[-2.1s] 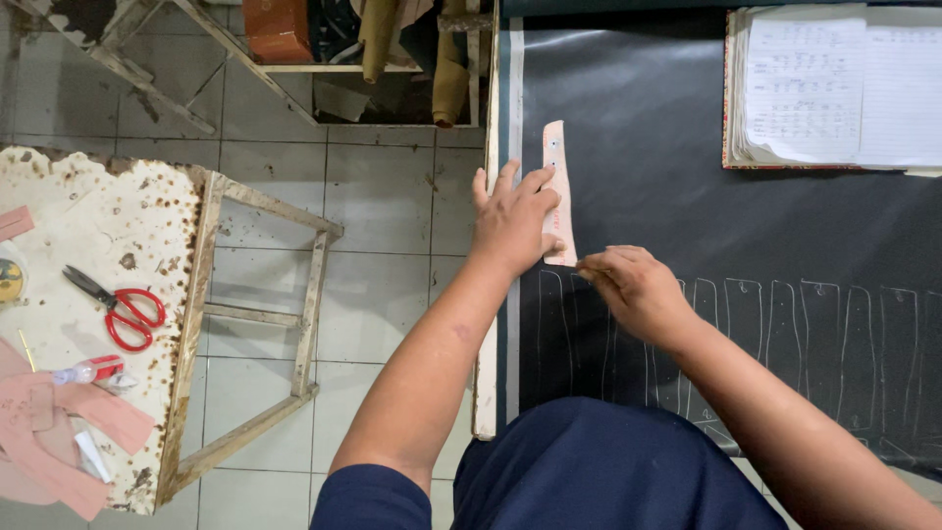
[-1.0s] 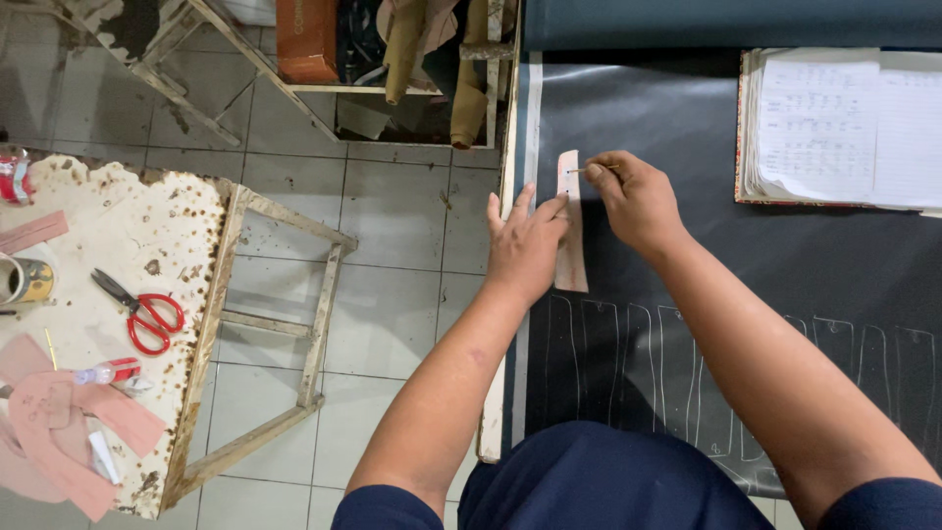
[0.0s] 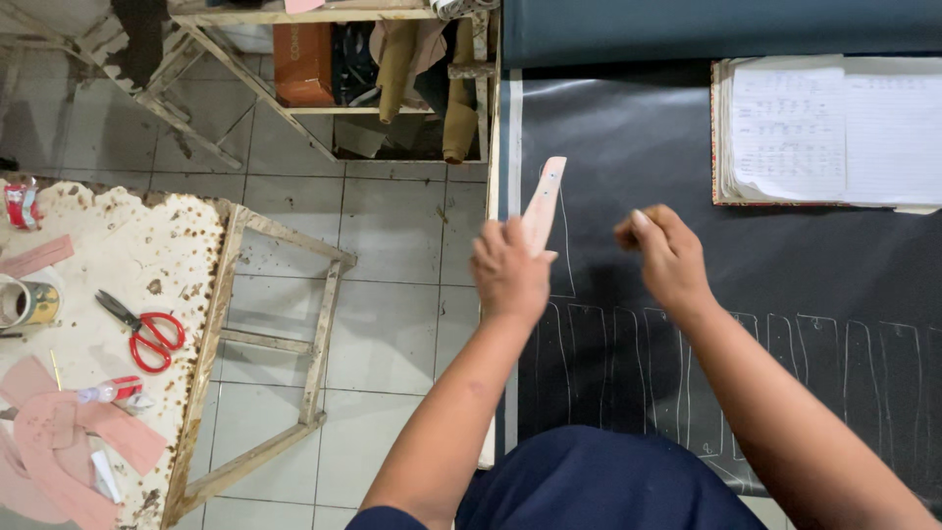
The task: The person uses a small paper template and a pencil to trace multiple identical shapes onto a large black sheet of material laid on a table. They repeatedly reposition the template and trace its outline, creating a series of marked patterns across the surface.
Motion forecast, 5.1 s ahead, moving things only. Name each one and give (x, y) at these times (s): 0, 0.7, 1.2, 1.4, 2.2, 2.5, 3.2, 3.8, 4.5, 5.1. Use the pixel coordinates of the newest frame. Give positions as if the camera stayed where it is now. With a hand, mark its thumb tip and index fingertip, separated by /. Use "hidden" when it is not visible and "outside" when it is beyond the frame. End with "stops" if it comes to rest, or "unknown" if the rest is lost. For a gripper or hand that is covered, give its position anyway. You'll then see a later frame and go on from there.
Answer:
pink paper template: (539, 218) (601, 268) (591, 231) stops
thin yellow pencil: (633, 221) (632, 261) (620, 236) (615, 244) (613, 245) (613, 246) (613, 248) (612, 246) (612, 232) (573, 228)
left hand: (554, 255)/(514, 224) (578, 262)/(587, 243) (580, 263)/(575, 221) (579, 262)/(573, 221) (579, 262)/(572, 220) (580, 262)/(572, 222) (580, 262)/(570, 220) (578, 264)/(577, 241) (582, 270)/(585, 252) (600, 281)/(587, 259)
right hand: (638, 213)/(625, 222) (614, 278)/(609, 279) (598, 246)/(606, 229) (604, 260)/(607, 227) (602, 262)/(603, 224) (602, 263)/(605, 225) (602, 262)/(603, 226) (601, 261)/(602, 225) (606, 235)/(606, 218) (573, 225)/(579, 222)

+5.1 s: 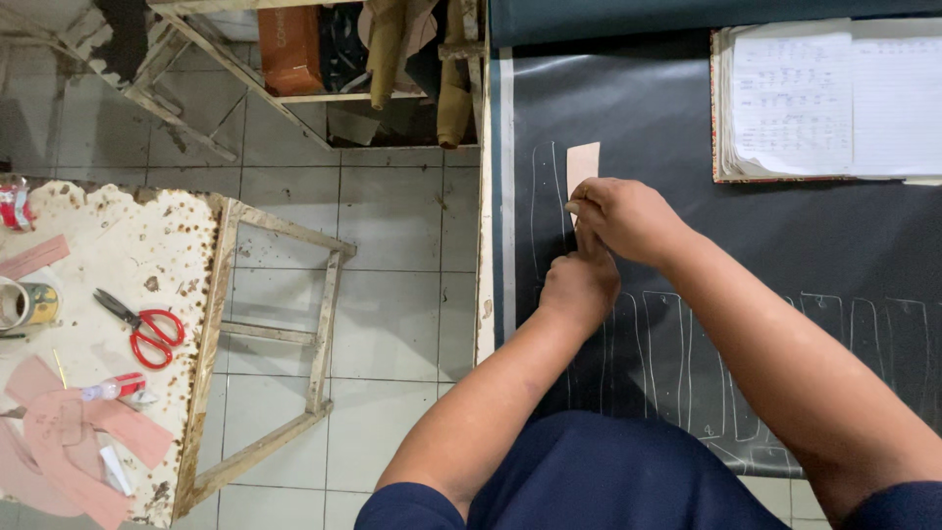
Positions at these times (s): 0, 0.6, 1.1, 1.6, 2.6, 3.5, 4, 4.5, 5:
thin yellow pencil: (571, 211) (576, 137) (608, 136) (607, 259) (613, 287) (602, 228) (602, 246) (604, 265) (620, 214)
left hand: (601, 263)/(587, 242) (598, 252)/(592, 240) (589, 253)/(590, 241) (587, 252)/(587, 243) (590, 259)/(592, 225) (574, 225)/(589, 218) (583, 237)/(587, 224) (579, 244)/(588, 221) (576, 238)/(576, 189)
right hand: (571, 208)/(577, 205) (577, 137)/(578, 132) (611, 129)/(613, 126) (619, 266)/(616, 257) (621, 291)/(622, 282) (607, 224)/(612, 220) (609, 256)/(609, 247) (613, 266)/(615, 262) (596, 214)/(594, 216)

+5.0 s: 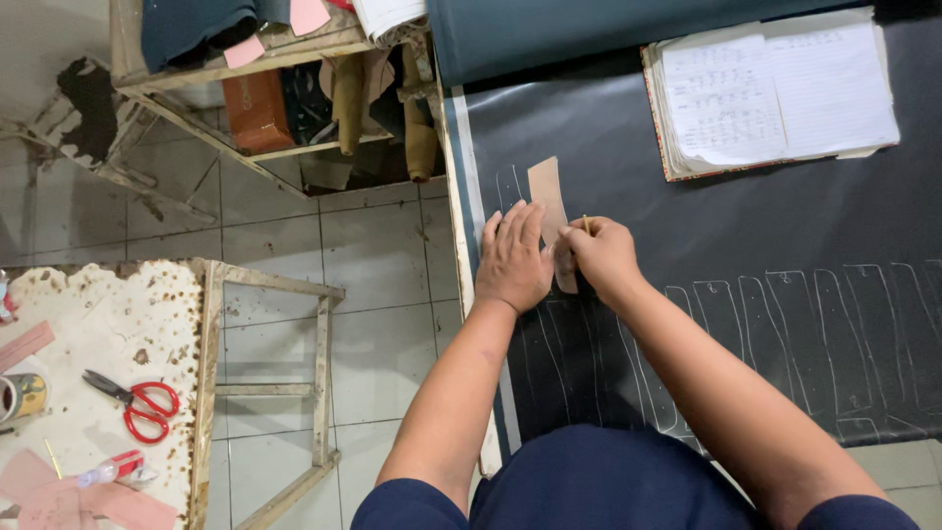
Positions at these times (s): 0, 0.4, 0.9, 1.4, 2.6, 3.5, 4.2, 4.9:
pink paper template: (553, 224) (590, 234) (598, 219) (588, 222) stops
thin yellow pencil: (586, 224) (618, 206) (615, 199) hidden hidden hidden (608, 215) (569, 189)
left hand: (548, 252)/(540, 206) (547, 245)/(537, 207) (559, 253)/(541, 214) (582, 278)/(571, 236) (579, 278)/(572, 236) (580, 281)/(572, 240) (586, 281)/(585, 268) (600, 277)/(590, 260)
right hand: (563, 227)/(562, 229) (617, 213)/(601, 215) (603, 224)/(617, 199) (608, 268)/(600, 226) (609, 275)/(597, 233) (609, 275)/(598, 234) (604, 220)/(600, 215) (570, 188)/(570, 184)

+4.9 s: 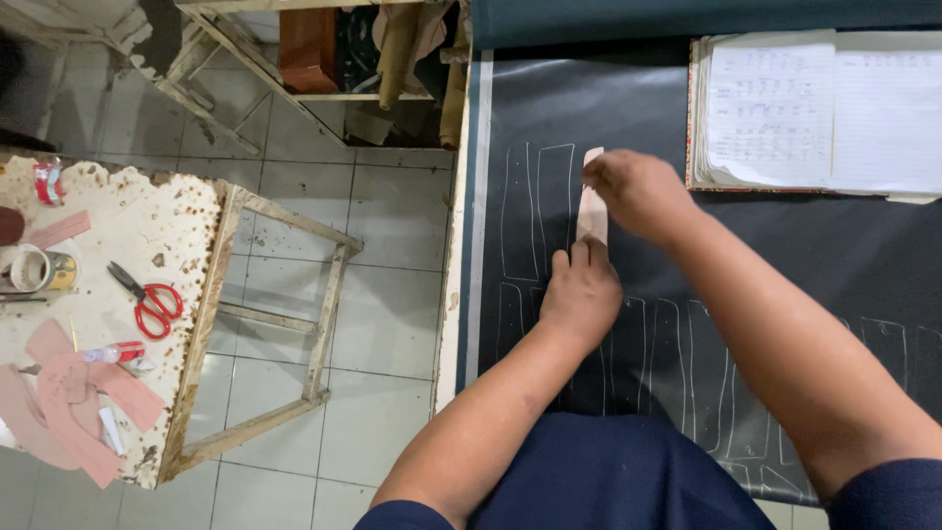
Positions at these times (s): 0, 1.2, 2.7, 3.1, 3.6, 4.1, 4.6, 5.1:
thin yellow pencil: (587, 180) (620, 280) (611, 190) (605, 181) (631, 157) hidden hidden hidden
blue-backed roll of black material: (704, 18) (704, 18) (704, 18) (704, 18) (704, 18) (704, 18) (704, 18) outside
left hand: (600, 277)/(594, 257) (596, 274)/(595, 230) (589, 255)/(591, 229) (590, 256)/(591, 228) (593, 266)/(591, 220) (593, 270)/(586, 218) (589, 258)/(582, 208) (631, 100)/(643, 35)
right hand: (588, 179)/(590, 175) (629, 286)/(626, 276) (623, 188)/(623, 183) (612, 180)/(613, 172) (637, 154)/(636, 150) (845, 191)/(830, 195) (840, 162)/(823, 167) (849, 161)/(837, 165)

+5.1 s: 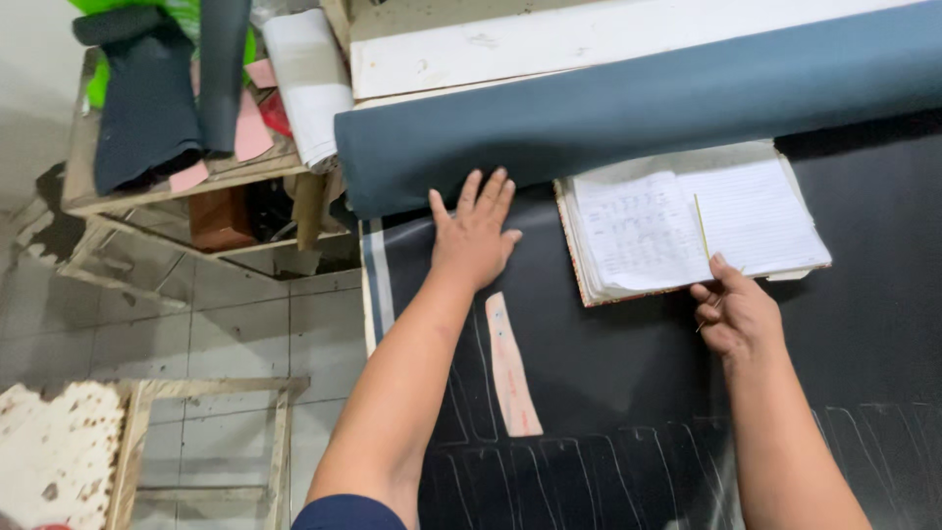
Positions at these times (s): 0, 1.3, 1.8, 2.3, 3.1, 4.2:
pink paper template: (509, 365) (509, 365) (509, 365) (511, 357) (565, 356) (537, 351)
thin yellow pencil: hidden hidden (624, 208) (545, 355) (591, 359) hidden
open notebook: (692, 221) (612, 80) (583, 201) stops
blue-backed roll of black material: (648, 103) (436, 81) (436, 81) (436, 81) hidden hidden
left hand: (517, 237)/(510, 183) (491, 369)/(475, 333) (517, 441)/(497, 389) (511, 427)/(497, 380) (539, 405)/(526, 350) (542, 401)/(523, 349)
right hand: (717, 256)/(709, 258) (601, 149)/(619, 191) (602, 215)/(611, 194) (520, 365)/(530, 349) (582, 374)/(582, 350) (562, 397)/(558, 346)

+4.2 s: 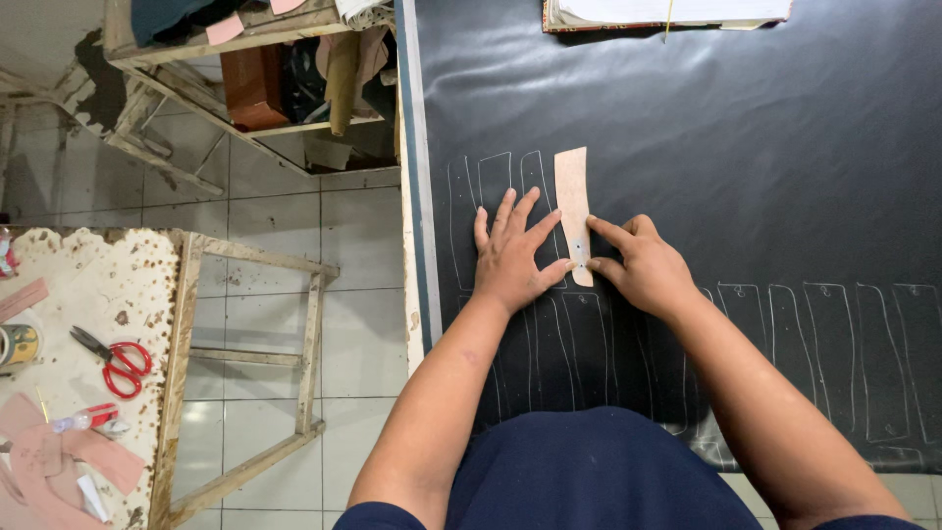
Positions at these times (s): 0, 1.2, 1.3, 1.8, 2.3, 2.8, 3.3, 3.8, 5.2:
thin yellow pencil: hidden (609, 196) (595, 179) (564, 222) (560, 142) (595, 142) (600, 275) (601, 288) (593, 256)
left hand: (573, 267)/(559, 216) (578, 267)/(570, 230) (588, 264)/(571, 227) (588, 271)/(570, 241) (585, 263)/(580, 252) (574, 260)/(581, 239) (580, 265)/(580, 244) (575, 268)/(579, 236) (570, 245)/(572, 229)
right hand: (593, 264)/(594, 217) (606, 199)/(608, 192) (604, 185)/(600, 177) (558, 218)/(564, 212) (560, 141)/(561, 136) (594, 141)/(595, 134) (611, 281)/(605, 270) (609, 296)/(606, 285) (602, 257)/(602, 250)

